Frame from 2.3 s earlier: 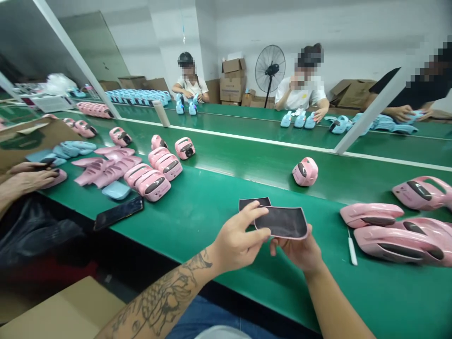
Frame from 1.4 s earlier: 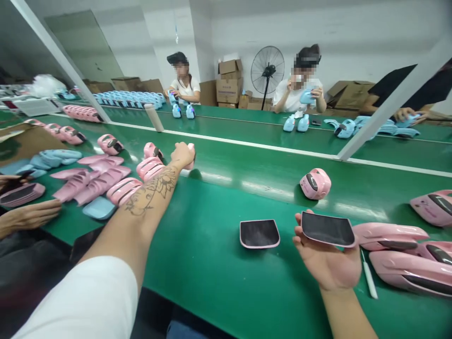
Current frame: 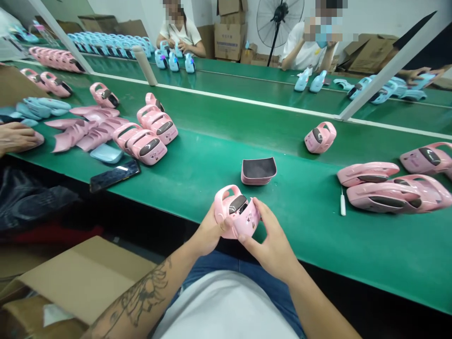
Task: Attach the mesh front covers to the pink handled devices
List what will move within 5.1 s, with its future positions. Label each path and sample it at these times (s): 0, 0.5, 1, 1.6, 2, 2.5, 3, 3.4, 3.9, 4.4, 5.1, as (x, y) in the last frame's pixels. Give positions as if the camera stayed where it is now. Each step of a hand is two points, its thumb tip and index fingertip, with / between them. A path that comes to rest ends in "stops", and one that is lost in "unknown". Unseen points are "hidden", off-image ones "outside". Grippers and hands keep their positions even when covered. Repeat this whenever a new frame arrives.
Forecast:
pink handled device: (230, 209) (239, 213) (246, 213) (243, 207) (243, 202) (243, 206) (249, 205) (250, 218) (254, 218) (264, 217) (268, 215)
pink mesh front cover: (247, 219) (251, 224) (252, 224) (246, 218) (245, 207) (243, 212) (249, 217) (250, 230) (253, 232) (262, 231) (265, 228)
left hand: (231, 219)/(232, 192) (252, 235)/(242, 194) (256, 223)/(249, 198) (250, 209)/(250, 195) (232, 195)/(244, 187) (229, 200)/(243, 196) (240, 224)/(232, 195) (253, 242)/(257, 203) (262, 242)/(257, 205) (263, 245)/(265, 206) (260, 247)/(261, 206)
right hand: (240, 234)/(253, 199) (240, 240)/(256, 207) (248, 240)/(258, 205) (244, 232)/(246, 204) (264, 207)/(243, 217) (255, 213)/(241, 210) (250, 226)/(259, 196) (254, 239)/(258, 202) (258, 233)/(259, 204) (267, 231)/(267, 206) (267, 232)/(267, 206)

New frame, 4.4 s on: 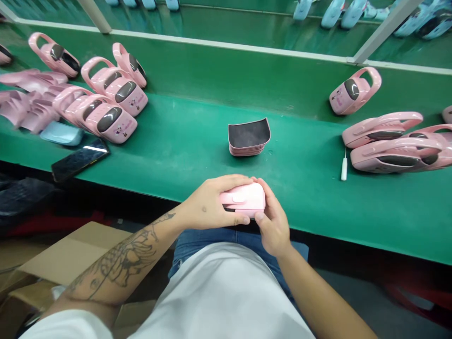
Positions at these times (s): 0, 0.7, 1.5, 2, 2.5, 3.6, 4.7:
pink handled device: (244, 199) (246, 197) (246, 194) (273, 195) (278, 196) (332, 74) (332, 74)
pink handled device: (129, 64) (129, 64) (129, 64) (129, 64) (129, 64) (129, 64) (159, 73)
pink mesh front cover: (246, 213) (248, 210) (248, 207) (271, 210) (277, 210) (320, 84) (320, 84)
pink mesh front cover: (249, 135) (249, 135) (249, 135) (249, 135) (249, 135) (261, 141) (264, 181)
left hand: (250, 224)/(253, 180) (248, 225)/(249, 181) (247, 219)/(250, 176) (258, 215)/(259, 178) (262, 209)/(266, 179) (243, 153)/(253, 151) (158, 73)/(153, 77)
right hand: (255, 208)/(256, 180) (255, 209)/(257, 179) (257, 206)/(258, 176) (290, 203)/(290, 179) (279, 209)/(286, 184) (309, 118)/(283, 128) (283, 162)/(251, 164)

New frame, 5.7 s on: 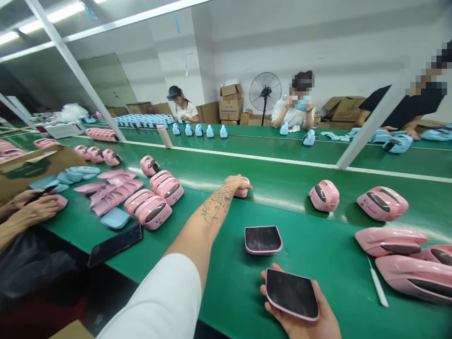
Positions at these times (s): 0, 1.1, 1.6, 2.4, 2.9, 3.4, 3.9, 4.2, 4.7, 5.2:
pink handled device: (241, 186) (237, 318) (239, 323) (240, 308) (245, 310) (241, 318) (275, 322) (318, 307) (321, 320) (322, 320)
pink mesh front cover: (292, 294) (258, 320) (253, 329) (247, 309) (244, 311) (240, 331) (267, 334) (309, 310) (315, 327) (325, 333)
left hand: (251, 169)/(248, 169) outside/(238, 278) outside/(241, 285) (230, 294)/(247, 283) (231, 301)/(246, 285) (205, 273)/(237, 282) (219, 290)/(233, 271) (223, 273)/(225, 273) (223, 273)/(220, 272) (214, 333)/(219, 329)
right hand: (310, 273)/(276, 269) outside/(260, 280) outside/(255, 297) (269, 315)/(262, 305) (263, 333)/(249, 305) outside/(260, 294) outside/(284, 304) (331, 333)/(327, 299) outside/(330, 307) outside/(333, 308)

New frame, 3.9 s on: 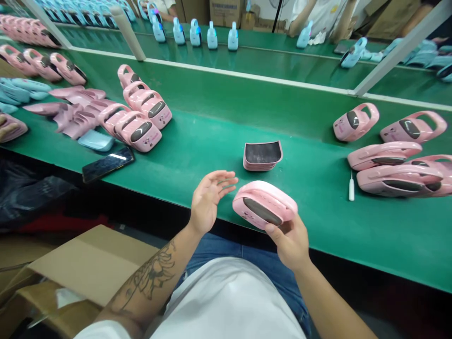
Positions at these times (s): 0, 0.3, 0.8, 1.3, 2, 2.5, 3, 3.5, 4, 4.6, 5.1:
pink handled device: (265, 204) (303, 194) (306, 199) (304, 201) (301, 207) (293, 210) (282, 211) (283, 214) (272, 216) (272, 216) (299, 196)
pink mesh front cover: (254, 217) (290, 201) (295, 208) (299, 212) (297, 220) (288, 220) (281, 223) (284, 226) (269, 229) (269, 228) (290, 205)
left hand: (215, 183)/(228, 174) (218, 179)/(219, 182) (218, 181)/(214, 182) (212, 209)/(216, 211) (200, 244)/(205, 240) (212, 232)/(217, 237) (241, 210)/(243, 215) (238, 207)/(243, 211) (254, 221)/(252, 198) (248, 212)/(250, 198) (204, 169)/(207, 175)
right hand: (265, 222)/(271, 199) (307, 210)/(308, 194) (319, 217)/(310, 196) (322, 217)/(312, 198) (319, 221)/(308, 199) (310, 223)/(300, 205) (306, 225)/(288, 208) (308, 227)/(287, 209) (292, 233)/(274, 214) (291, 232)/(274, 213) (312, 206)/(300, 196)

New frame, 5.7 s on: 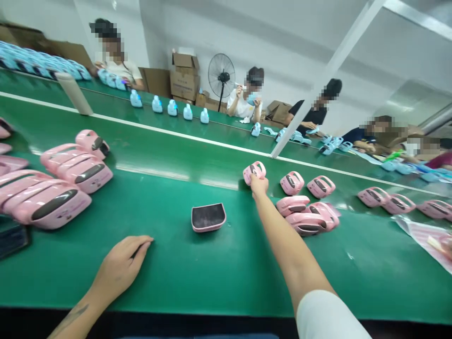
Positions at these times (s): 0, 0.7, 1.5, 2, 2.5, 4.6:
pink handled device: (93, 144) (93, 144) (93, 144) (93, 144) (93, 144) (128, 153)
pink mesh front cover: (208, 216) (212, 218) (246, 237) (245, 234) (245, 232) (258, 221)
left hand: (151, 245)/(154, 241) (204, 236)/(211, 226) (230, 266)/(232, 246) outside outside (142, 153)/(131, 143)
right hand: (256, 173)/(259, 174) (244, 200)/(246, 196) (259, 222)/(231, 225) (259, 221)/(227, 223) (262, 224)/(229, 222) (272, 211)/(246, 207)

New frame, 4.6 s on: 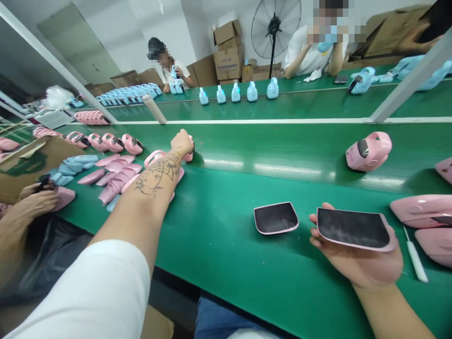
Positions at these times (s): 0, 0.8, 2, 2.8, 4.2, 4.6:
pink handled device: (188, 149) (216, 234) (249, 318) (255, 335) (252, 329) (235, 322)
pink mesh front cover: (352, 229) (355, 241) (275, 317) outside (262, 313) (243, 309)
left hand: (198, 146)/(189, 139) (223, 247)/(208, 210) outside/(256, 269) outside/(270, 288) (246, 304)/(261, 285) (217, 304)/(230, 274)
right hand: (385, 218)/(329, 205) (399, 241)/(328, 218) outside/(280, 276) outside/(266, 332) (267, 325)/(251, 296) (240, 335)/(247, 288)

